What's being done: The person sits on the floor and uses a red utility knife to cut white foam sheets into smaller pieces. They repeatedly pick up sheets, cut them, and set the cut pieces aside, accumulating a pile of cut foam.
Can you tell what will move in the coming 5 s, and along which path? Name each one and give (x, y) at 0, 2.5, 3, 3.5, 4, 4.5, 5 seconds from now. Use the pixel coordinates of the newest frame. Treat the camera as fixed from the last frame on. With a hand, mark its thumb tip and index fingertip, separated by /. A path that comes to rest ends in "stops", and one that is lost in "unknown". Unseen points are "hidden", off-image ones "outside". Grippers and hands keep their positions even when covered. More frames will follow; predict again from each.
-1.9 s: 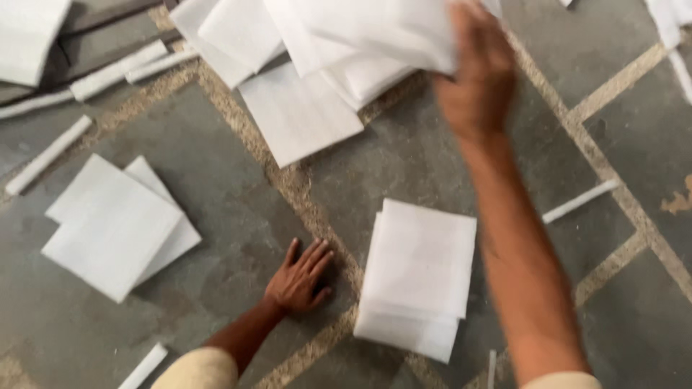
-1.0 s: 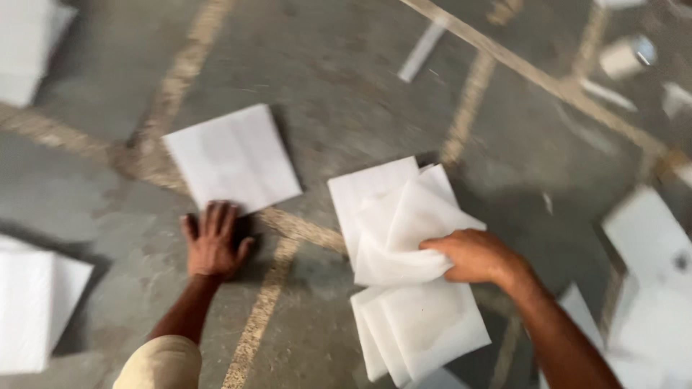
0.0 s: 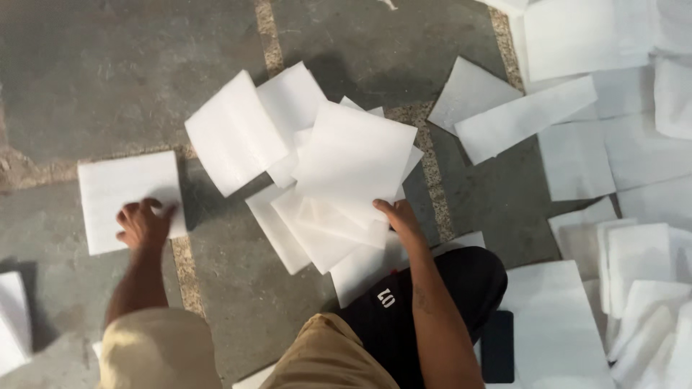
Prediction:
bunch of white foam sheets: (355, 168) (627, 265) (576, 275) stops
white foam square: hidden (361, 200) (357, 235) (439, 218) outside (525, 384) (525, 384)
black smartphone: (497, 346) (497, 346) (484, 336) (490, 361) stops
left hand: (181, 212)/(153, 204) (580, 199)/(572, 175) (365, 238)/(383, 200) (470, 209)/(482, 175) (498, 330)/(523, 321) (455, 309)/(477, 309) (470, 307)/(492, 308)
right hand: (372, 203)/(389, 219) outside/(670, 358) (450, 349)/(497, 354) (506, 371)/(520, 369) outside outside outside

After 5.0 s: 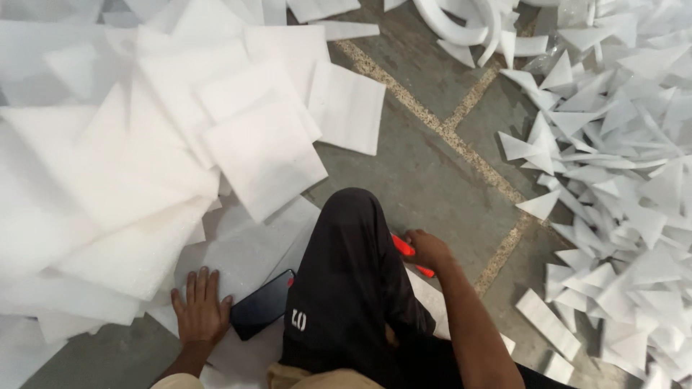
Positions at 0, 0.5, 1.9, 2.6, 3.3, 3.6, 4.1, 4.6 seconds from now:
red utility knife: (409, 252) (437, 241) (517, 228) (432, 168) (428, 200) (435, 278) (432, 186) (427, 162)
white foam square: (265, 159) (265, 159) (413, 205) stops
left hand: (229, 298)/(213, 272) (229, 267)/(205, 253) (404, 200)/(374, 181) (400, 211)/(407, 177) (400, 216)/(407, 180) (402, 225)/(407, 185) (400, 213)/(408, 169) (401, 200)/(407, 174)
right hand: (402, 258)/(406, 240) (435, 252)/(441, 236) (501, 231)/(511, 227) (426, 193)/(434, 168) (430, 221)/(428, 198) (438, 306)/(436, 274) (427, 207)/(435, 183) (426, 182)/(429, 162)

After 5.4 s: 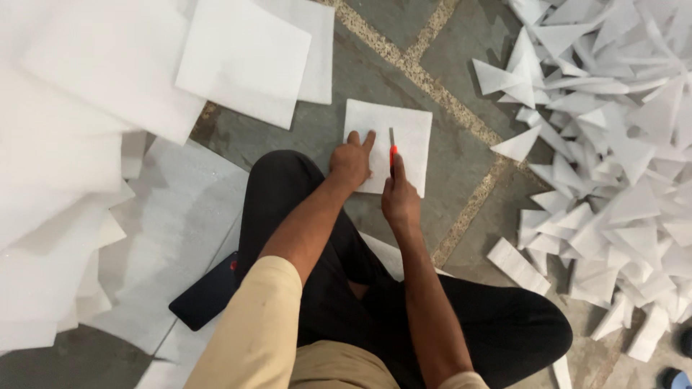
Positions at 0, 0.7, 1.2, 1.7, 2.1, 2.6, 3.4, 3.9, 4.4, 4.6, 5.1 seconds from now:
red utility knife: (394, 156) (388, 210) (392, 192) (390, 129) (388, 172) (424, 182) (412, 186) (400, 207) (412, 195) (398, 208) (406, 205)
white foam square: (387, 148) (386, 149) (381, 144) (385, 149) (385, 146) (390, 172) (374, 178) (377, 193) (376, 196) (379, 195) (384, 218)
left hand: (370, 176)/(370, 132) (368, 170)/(370, 130) (370, 175)/(367, 136) (366, 175)/(373, 132) (370, 174)/(373, 129) (358, 175)/(367, 161) (388, 175)/(381, 167) (373, 167)/(374, 158) (376, 170)/(375, 155) (370, 167)/(369, 156) (369, 235)/(382, 210)
right hand: (389, 179)/(399, 152) (389, 234)/(393, 206) (388, 217)/(400, 186) (387, 156)/(395, 128) (386, 197)/(392, 170) (418, 199)/(420, 192) (396, 186)/(398, 181) (386, 214)/(395, 205) (389, 202)/(384, 202) (385, 217)/(392, 209) (387, 234)/(409, 202)

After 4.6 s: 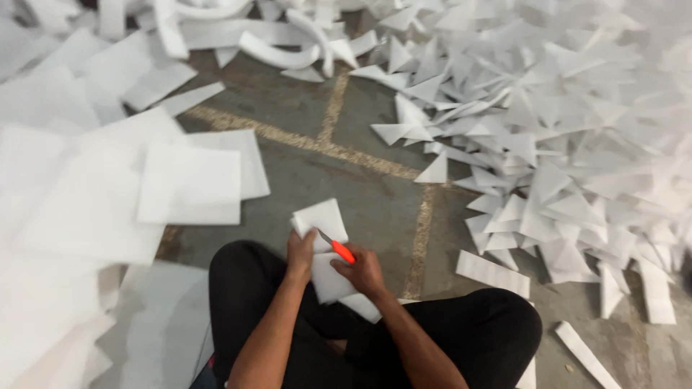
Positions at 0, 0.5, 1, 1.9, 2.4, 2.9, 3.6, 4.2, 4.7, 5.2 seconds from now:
red utility knife: (342, 252) (346, 246) (376, 223) (379, 251) (518, 240) (414, 219) (389, 228) (402, 239) (424, 228) (348, 231)
white foam square: (327, 249) (335, 265) (278, 233) (365, 305) hidden hidden hidden hidden hidden hidden
white foam square: (190, 186) (190, 186) (190, 186) (190, 186) (190, 186) (203, 181) (280, 181) (344, 248) (327, 216) (326, 212)
left hand: (313, 230)/(311, 222) (330, 285)/(334, 260) (290, 239)/(277, 227) (370, 297)/(364, 268) (506, 148)/(498, 99) (265, 215)/(244, 186) (283, 218)/(292, 193) (301, 239)/(295, 224) (302, 229)/(269, 227) (318, 243)/(312, 222)
right hand: (333, 264)/(338, 254) (340, 276)/(348, 243) (359, 249)/(376, 241) (376, 259)/(388, 255) (495, 241)/(503, 236) (408, 237)/(408, 225) (375, 244)/(378, 232) (388, 254)/(390, 247) (409, 245)/(415, 229) (356, 254)/(355, 227)

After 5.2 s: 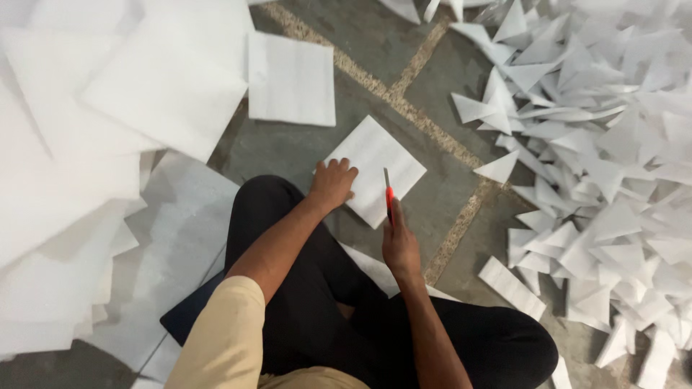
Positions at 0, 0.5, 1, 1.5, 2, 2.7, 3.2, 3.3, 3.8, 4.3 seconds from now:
red utility knife: (389, 200) (375, 144) (378, 160) (387, 254) (377, 159) (377, 194) (383, 216) (380, 191) (378, 156) (375, 259)
left hand: (351, 198)/(353, 175) (352, 181)/(355, 160) (354, 181)/(357, 159) (356, 196)/(354, 189) (354, 205)/(354, 157) (356, 201)/(355, 155) (362, 203)/(354, 172) (361, 203)/(357, 165) (360, 203)/(358, 159) (362, 193)/(359, 175)
right hand: (388, 226)/(398, 198) (374, 169)/(379, 145) (380, 177)/(380, 155) (390, 281)/(393, 251) (377, 182)/(381, 159) (378, 213)/(379, 191) (383, 243)/(390, 218) (379, 214)/(385, 189) (376, 178)/(380, 155) (380, 284)/(381, 258)

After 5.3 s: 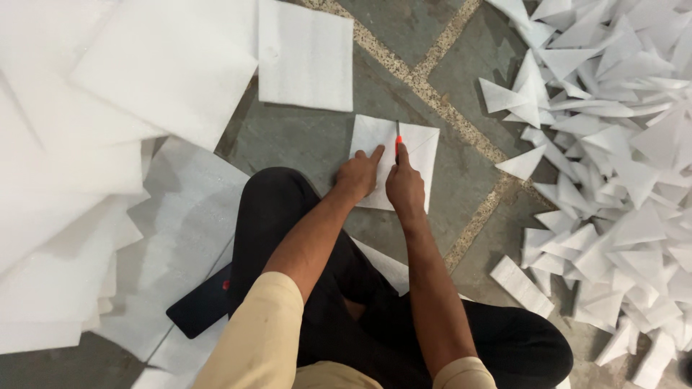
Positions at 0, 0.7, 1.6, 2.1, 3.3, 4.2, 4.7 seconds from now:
red utility knife: (399, 144) (440, 208) (426, 197) (399, 208) (444, 222) (548, 257) (484, 227)
white foam square: (394, 163) (406, 190) (391, 194) (377, 199) (401, 235) hidden hidden
white foam square: (306, 57) (306, 57) (306, 57) (306, 57) (306, 57) (306, 57) (327, 50)
left hand: (370, 177)/(380, 146) (372, 200)/(384, 173) (392, 196)/(392, 174) (371, 175)/(373, 162) (393, 234)/(394, 191) (543, 151)/(562, 100) (305, 81)/(319, 60)
right hand: (395, 166)/(403, 142) (432, 225)/(437, 220) (409, 207)/(408, 200) (379, 216)/(387, 206) (429, 236)/(443, 225) (524, 250)/(526, 250) (468, 231)/(478, 225)

